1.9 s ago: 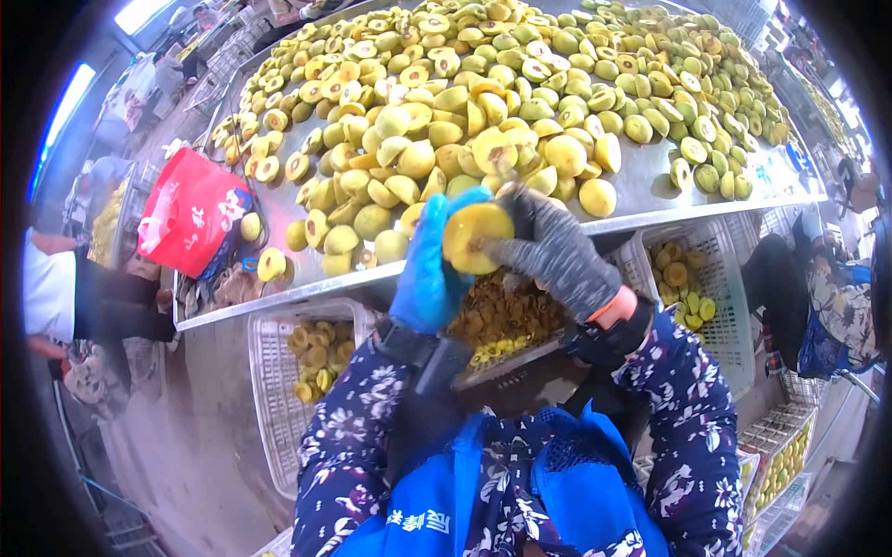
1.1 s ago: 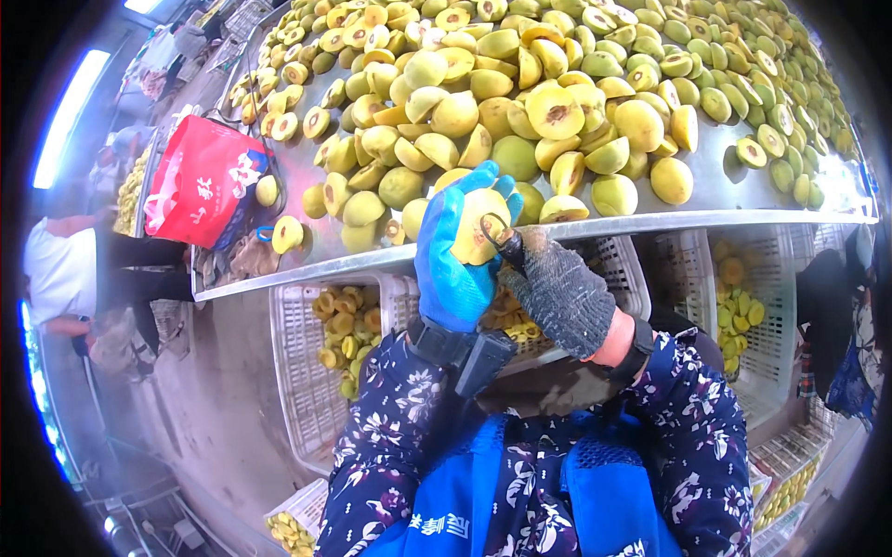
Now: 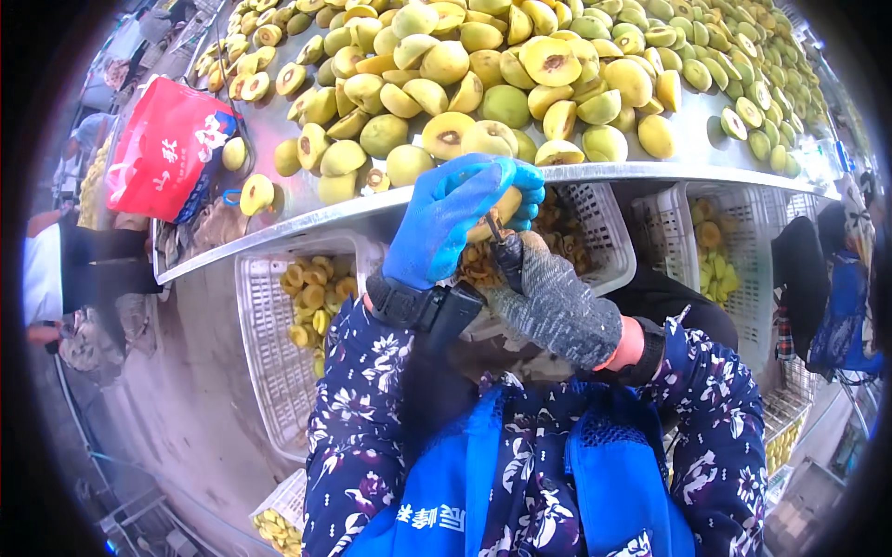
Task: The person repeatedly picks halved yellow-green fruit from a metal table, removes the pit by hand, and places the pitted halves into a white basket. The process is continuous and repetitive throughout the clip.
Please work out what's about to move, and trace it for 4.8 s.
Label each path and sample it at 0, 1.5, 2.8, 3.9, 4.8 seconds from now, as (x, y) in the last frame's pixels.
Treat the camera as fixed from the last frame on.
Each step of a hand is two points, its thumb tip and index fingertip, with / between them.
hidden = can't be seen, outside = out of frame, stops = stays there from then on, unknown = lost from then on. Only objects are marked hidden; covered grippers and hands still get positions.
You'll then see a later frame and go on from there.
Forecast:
metal loop pitting tool with black grip: (506, 252) (549, 243) (539, 256) (549, 233) (546, 203)
yellow peach half: (493, 213) (525, 200) (531, 196) hidden hidden
yellow peach half: (449, 135) (449, 135) (449, 135) hidden (420, 120)
left hand: (499, 168)/(531, 180) (510, 135)/(559, 166) (483, 131)/(553, 150) (487, 148)/(467, 103) (421, 128)/(412, 92)
right hand: (488, 298)/(495, 252) (549, 290)/(523, 292) (556, 315)/(535, 303) (580, 241)/(569, 231) (542, 234)/(547, 205)

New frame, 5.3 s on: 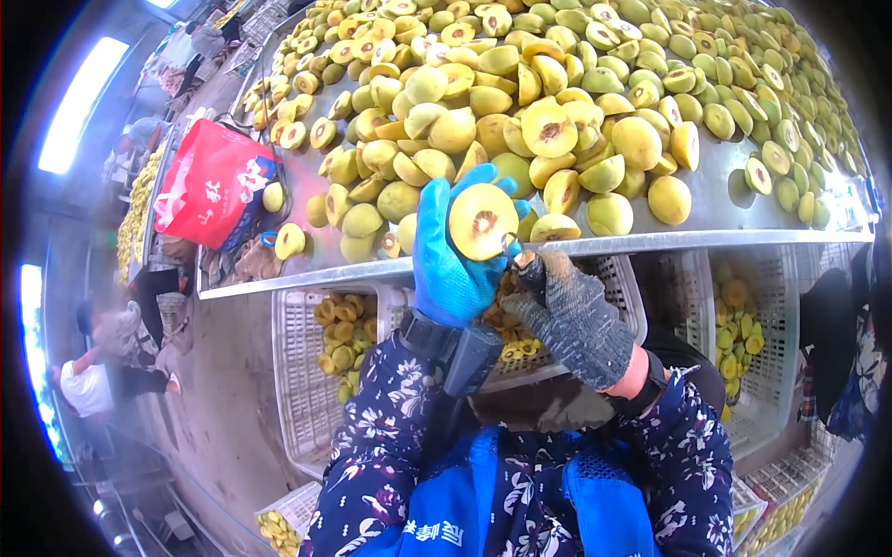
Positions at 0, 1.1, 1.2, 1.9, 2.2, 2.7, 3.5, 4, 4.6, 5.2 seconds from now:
metal loop pitting tool with black grip: (527, 266) (500, 291) (501, 290) (562, 222) (534, 247) (513, 263) (505, 300) (510, 315) (522, 357) (530, 362)
yellow peach half: (482, 221) (496, 267) (496, 266) (517, 242) (491, 230) (497, 249) (503, 270) (509, 269) (502, 297) (499, 302)
left hand: (441, 185)/(486, 169) (468, 229)/(498, 219) (466, 228)/(497, 217) (486, 218)/(496, 198) (459, 225)/(475, 180) (467, 215)/(501, 192) (487, 240)/(505, 224) (519, 258)/(531, 243) (536, 321)/(549, 293) (534, 331)/(553, 287)
right hand: (507, 301)/(521, 266) (495, 316)/(504, 283) (497, 317)/(505, 282) (530, 253)/(544, 215) (515, 277)/(532, 247) (512, 295)/(521, 264) (496, 340)/(498, 295) (490, 350)/(500, 305) (498, 395)/(503, 376) (507, 399)/(498, 379)

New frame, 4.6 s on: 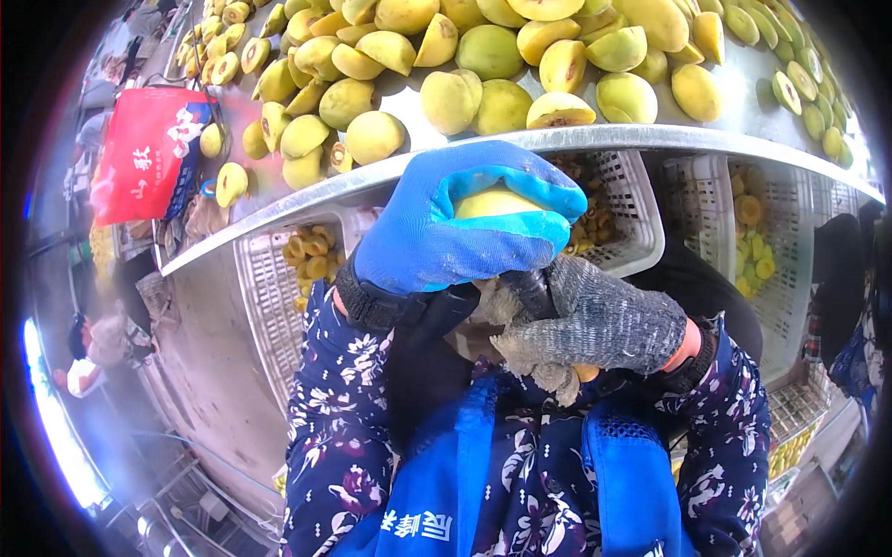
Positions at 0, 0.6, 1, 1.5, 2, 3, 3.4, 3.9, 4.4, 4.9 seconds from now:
metal loop pitting tool with black grip: (530, 291) (544, 302) (537, 295) (549, 283) (543, 231) (549, 192) (607, 147) (566, 199) (532, 199) (530, 166)
yellow peach half: (498, 209) (501, 215) (510, 218) (505, 185) (522, 160) (539, 208) (539, 213) hidden hidden hidden
yellow-green peach half: (374, 136) (374, 136) (374, 136) (374, 136) (374, 136) (374, 136) (374, 136) (374, 136) (389, 124) (422, 106)
left hand: (553, 243)/(565, 200) (552, 261)/(576, 190) (574, 260)/(585, 216) (571, 192)/(591, 162) (484, 107)/(546, 104) (551, 194)/(566, 133) (541, 160)/(556, 147) (294, 222)/(258, 194) (418, 135)/(381, 111) (350, 81)/(440, 57)
right hand: (502, 350)/(505, 317) (515, 358)/(499, 325) (510, 354)/(502, 320) (516, 339)/(505, 298) (557, 232)/(551, 208) (561, 199)/(563, 157) (622, 167)/(622, 129) (581, 224)/(580, 192) (556, 219)/(555, 189) (505, 224)/(528, 157)

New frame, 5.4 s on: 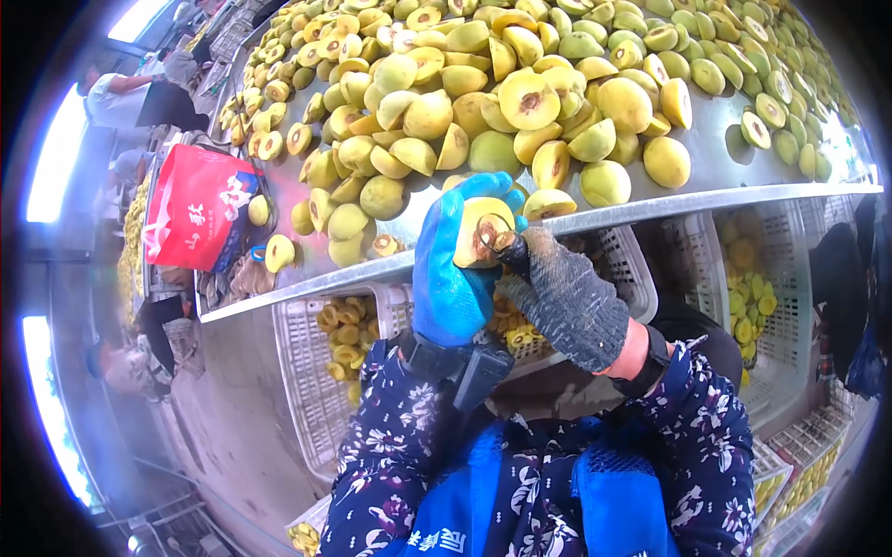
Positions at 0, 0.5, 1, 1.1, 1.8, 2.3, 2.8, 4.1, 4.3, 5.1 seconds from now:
metal loop pitting tool with black grip: (509, 249) (499, 267) (498, 264) (499, 262) (503, 301) (512, 337) (513, 346) (506, 314) (534, 298) (488, 306)
yellow-green peach half: (482, 233) (483, 248) (484, 243) (485, 242) (506, 266) (482, 282) (487, 289) (386, 266) hidden hidden
left hand: (444, 196)/(490, 181) (439, 216)/(480, 191) (447, 211)/(481, 192) (448, 207)/(481, 191) (495, 237)/(517, 223) (520, 292)/(530, 275) (530, 311)/(531, 284) (340, 235)/(389, 220) (299, 302)/(283, 284) (364, 211)/(345, 194)
right hand: (505, 279)/(512, 246) (496, 300)/(502, 271) (496, 297)/(499, 260) (502, 299)/(502, 258) (494, 339)/(496, 298) (493, 374)/(496, 342) (493, 386)/(499, 366) (537, 322)/(529, 310) (554, 303)/(545, 294) (497, 318)/(495, 309)

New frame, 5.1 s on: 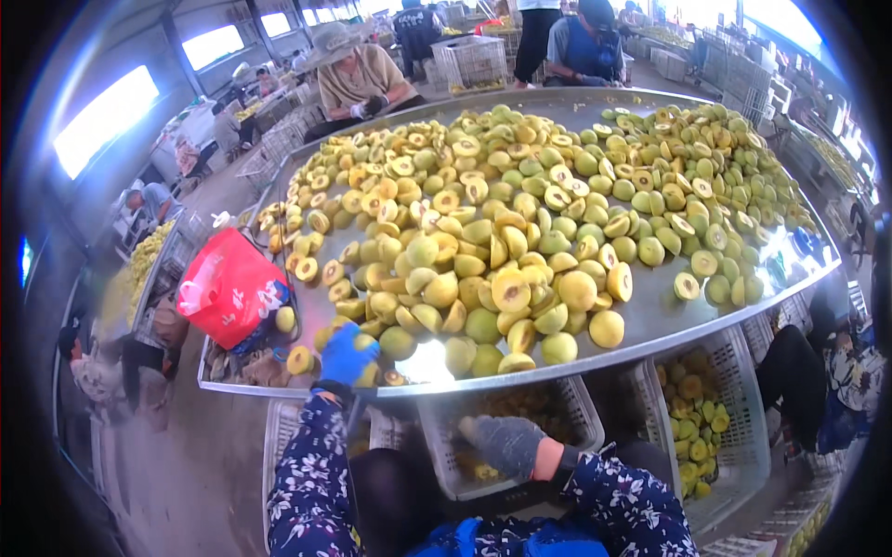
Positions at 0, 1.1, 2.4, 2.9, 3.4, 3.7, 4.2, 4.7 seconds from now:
metal loop pitting tool with black grip: (467, 430) (493, 365) (464, 399) (460, 417) (459, 429) (460, 435) (477, 453) (475, 440)
yellow-green peach half: (362, 345) (470, 388) (445, 387) (446, 396) (453, 400) (461, 404) (459, 409) (460, 394)
left hand: (376, 347)/(362, 330) (451, 367)/(471, 352) (424, 366)/(449, 348) (415, 379)/(448, 358) (430, 388)/(464, 371) (450, 393)/(474, 387) (482, 423)/(495, 408) (445, 358)/(476, 363)
right hand: (473, 439)/(471, 433) (484, 379)/(484, 359) (461, 421)/(464, 395) (447, 437)/(458, 413) (454, 456)/(449, 424) (455, 455)/(455, 427) (469, 482)/(468, 480) (484, 446)/(477, 432)

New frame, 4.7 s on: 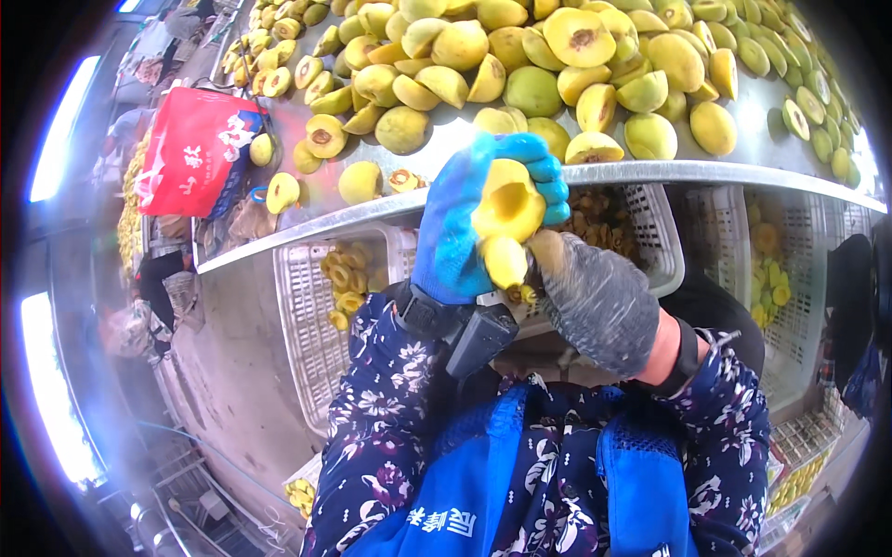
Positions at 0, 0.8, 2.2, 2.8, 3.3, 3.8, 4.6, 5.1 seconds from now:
metal loop pitting tool with black grip: (530, 273) (527, 261) (510, 218) (517, 253) (527, 284) (535, 302) (543, 272) (550, 227)
yellow-green peach half: (360, 182) (366, 177) (500, 190) (515, 219) (511, 223) (513, 232) (488, 199) (534, 214)
left hand: (476, 138)/(532, 147) (381, 180)/(362, 155) (472, 145)/(505, 139) (496, 166)/(529, 170) (542, 213)/(555, 213) (561, 245)/(569, 239) (437, 125)/(518, 147) (521, 160)/(549, 174)
right hand: (543, 282)/(533, 260) (549, 279)/(541, 253) (501, 239)/(511, 214) (515, 296)/(517, 250) (513, 326)/(509, 286) (517, 351)/(514, 332) (554, 280)/(549, 258) (579, 232)/(578, 222)

